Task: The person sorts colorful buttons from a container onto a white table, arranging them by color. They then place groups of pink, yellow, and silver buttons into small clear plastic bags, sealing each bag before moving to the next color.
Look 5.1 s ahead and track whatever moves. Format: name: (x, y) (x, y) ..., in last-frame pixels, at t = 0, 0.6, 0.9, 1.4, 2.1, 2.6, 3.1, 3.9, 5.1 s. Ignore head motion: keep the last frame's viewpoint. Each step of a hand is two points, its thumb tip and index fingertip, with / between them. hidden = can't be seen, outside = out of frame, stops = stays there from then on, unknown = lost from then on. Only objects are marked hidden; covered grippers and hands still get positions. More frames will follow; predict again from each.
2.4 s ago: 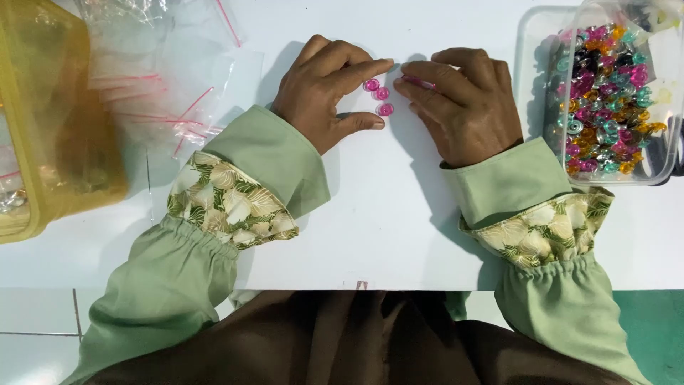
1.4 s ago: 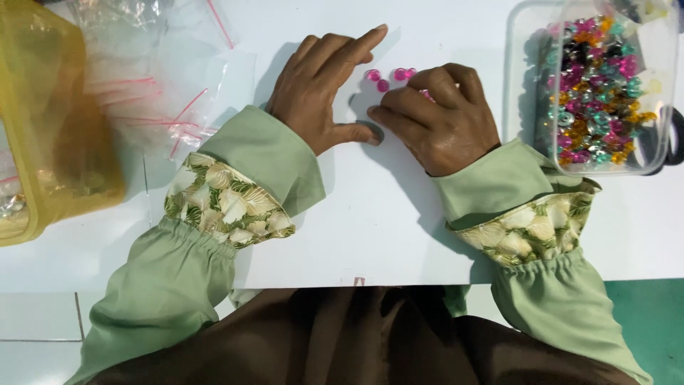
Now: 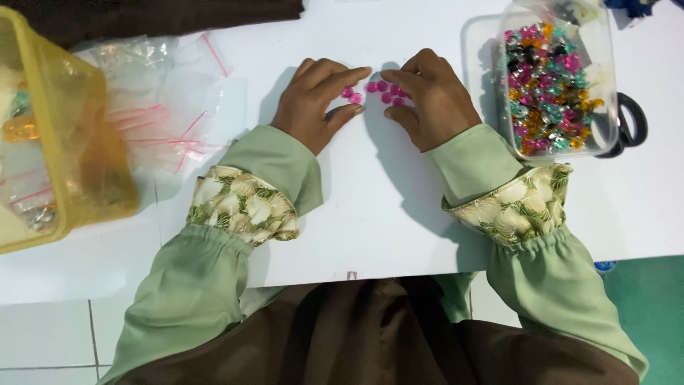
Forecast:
pink buttons: (378, 93) (377, 94) (364, 81) stops
small clear zip bag: (192, 62) (192, 62) (192, 62) (192, 62) (253, 70) (367, 22) (376, 23) (357, 63) (311, 121)
small clear zip bag: (223, 111) (223, 111) (223, 111) (215, 116) hidden hidden (184, 60) stops
left hand: (362, 106)/(368, 70) (360, 135)/(358, 90) (301, 173)/(289, 135) (261, 170)/(236, 142) (246, 154)/(239, 148) (331, 119)/(326, 118) (238, 57)/(260, 52) (262, 73)/(265, 43) (324, 122)/(304, 123)
right hand: (389, 109)/(386, 71) (361, 109)/(360, 72) (346, 107)/(341, 77) (224, 78)/(224, 56) (290, 59)/(296, 63) (400, 22)/(410, 30) (411, 26)/(420, 32) (380, 57)/(392, 58) (326, 128)/(326, 118)

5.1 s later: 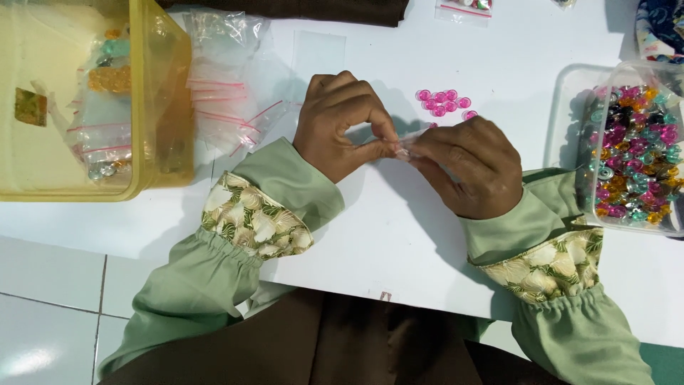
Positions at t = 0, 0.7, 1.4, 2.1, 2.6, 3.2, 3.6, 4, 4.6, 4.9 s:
small clear zip bag: (393, 141) (390, 143) (389, 148) (380, 121) (392, 131) (404, 147) (402, 123) (399, 120) (408, 138) (412, 143)
left hand: (411, 148)/(390, 143) (412, 185)/(421, 114) (407, 191)/(421, 126) (406, 154)/(405, 98) (413, 167)/(419, 106) (421, 183)/(433, 123) (413, 155)/(421, 99) (410, 151)/(418, 98) (418, 169)/(429, 113) (423, 174)/(434, 120)
right hand: (409, 153)/(414, 144) (414, 171)/(412, 162) (405, 177)/(402, 169) (454, 124)/(454, 105) (466, 114)/(464, 94) (440, 137)/(450, 134) (465, 102)/(457, 88) (454, 112)/(449, 103) (464, 128)/(465, 130) (465, 125)/(452, 128)

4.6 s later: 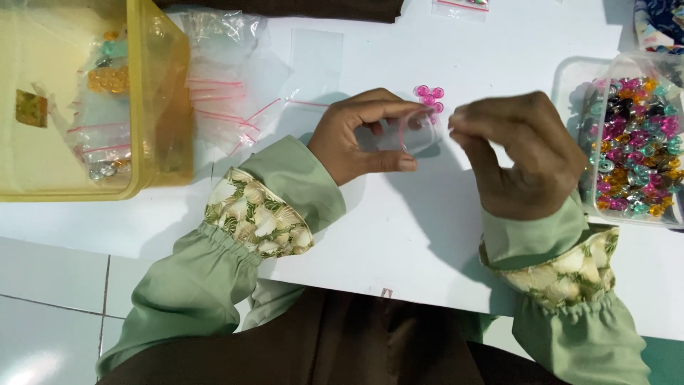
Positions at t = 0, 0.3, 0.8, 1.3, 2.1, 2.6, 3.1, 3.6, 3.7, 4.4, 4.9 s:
pink buttons: (430, 98) (430, 98) (435, 96) (427, 95) (370, 159) (371, 164) (374, 180) (374, 182) (378, 180) (405, 149) (409, 156)
small clear zip bag: (404, 133) (408, 138) (396, 115) (404, 134) (396, 115) (400, 123) (407, 148) (406, 147) (410, 146) (422, 132) (421, 136)
left hand: (415, 164)/(425, 108) (420, 169)/(430, 115) (406, 144)/(413, 107) (416, 163)/(430, 114) (405, 142)/(412, 94) (408, 151)/(415, 103) (417, 178)/(430, 136) (414, 175)/(432, 132) (413, 165)/(435, 126) (416, 156)/(413, 144) (418, 173)/(417, 147)
right hand: (459, 121)/(460, 123) (461, 119)/(447, 121) (433, 122)/(432, 117) (462, 115)/(457, 117) (428, 117)/(422, 112) (447, 106)/(444, 112) (432, 152)/(439, 147) (443, 145)/(439, 131) (432, 152)/(446, 98) (454, 124)/(457, 116) (455, 123)/(455, 119)

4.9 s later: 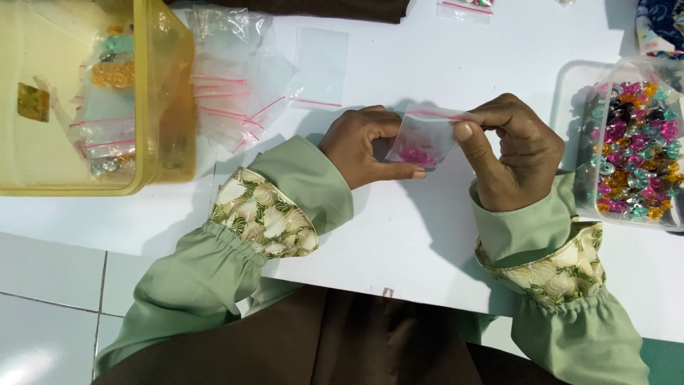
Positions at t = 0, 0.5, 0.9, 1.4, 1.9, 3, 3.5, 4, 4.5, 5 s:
pink buttons: (415, 156) (422, 147) (420, 148) (414, 148) (434, 114) (421, 127) (425, 131) (410, 148) stops
small clear zip bag: (426, 137) (428, 130) (425, 134) (421, 133) (463, 94) (446, 100) (445, 88) (428, 120) (420, 129) (419, 132)
left hand: (423, 174)/(421, 148) (423, 148)/(417, 127) (410, 121)/(407, 118) (406, 118)/(400, 121) (426, 158)/(429, 100) (416, 141)/(417, 106) (417, 133)/(413, 129) (406, 113)/(407, 110) stops
right hand: (461, 124)/(461, 121) (460, 125)/(459, 125) (455, 127)/(455, 131) (449, 131)/(449, 131) (457, 117)/(460, 108) (422, 134)/(435, 129) (423, 138)/(433, 138) (419, 137)/(426, 139) (445, 124)/(447, 118) (446, 126)/(449, 123)

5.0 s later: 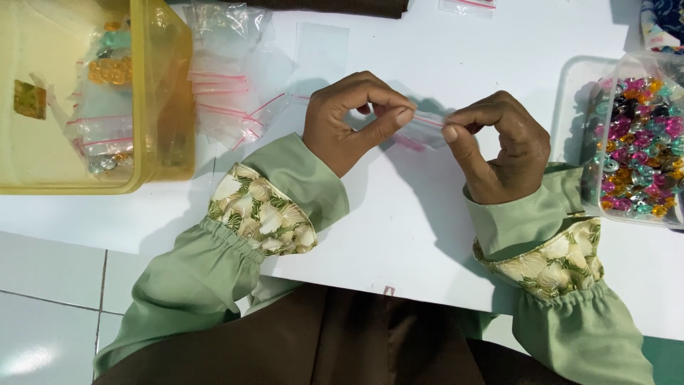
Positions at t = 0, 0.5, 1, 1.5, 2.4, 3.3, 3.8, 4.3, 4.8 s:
pink buttons: (409, 142) (409, 144) (401, 146) (427, 138) (424, 123) (417, 134) (340, 168) (225, 105) (114, 44)
small clear zip bag: (421, 128) (418, 130) (419, 128) (442, 102) (453, 90) (435, 105) (352, 144) (93, 74) (111, 76)
left hand: (408, 112)/(411, 109) (410, 115)/(413, 108) (399, 106)/(403, 103) (418, 136)/(424, 100) (417, 133)/(424, 94) (404, 135)/(403, 123) (280, 192)/(291, 178) (19, 90)/(46, 65) (22, 59)/(31, 47)
right hand: (448, 122)/(451, 119) (440, 125)/(451, 118) (416, 141)/(421, 134) (438, 119)/(437, 116) (425, 128)/(432, 116) (453, 110)/(455, 107) (355, 162)/(364, 143) (97, 77)/(60, 95) (197, 124)/(123, 108)

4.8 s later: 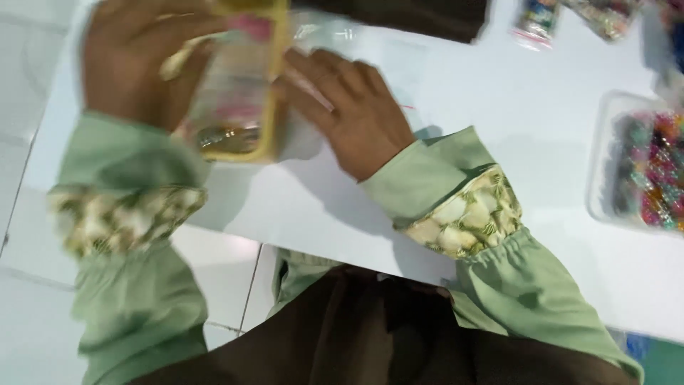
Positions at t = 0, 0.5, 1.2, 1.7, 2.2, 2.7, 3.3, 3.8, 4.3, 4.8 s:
left hand: (220, 27)/(234, 18) (645, 188)/(682, 152) (638, 159)/(657, 165) outside (661, 159)/(672, 163) outside (667, 169)/(680, 173) (633, 166)/(643, 173) outside outside
right hand: (321, 103)/(279, 79) (617, 204)/(625, 178) outside outside outside outside outside (676, 187)/(674, 172) outside (661, 177)/(659, 169)

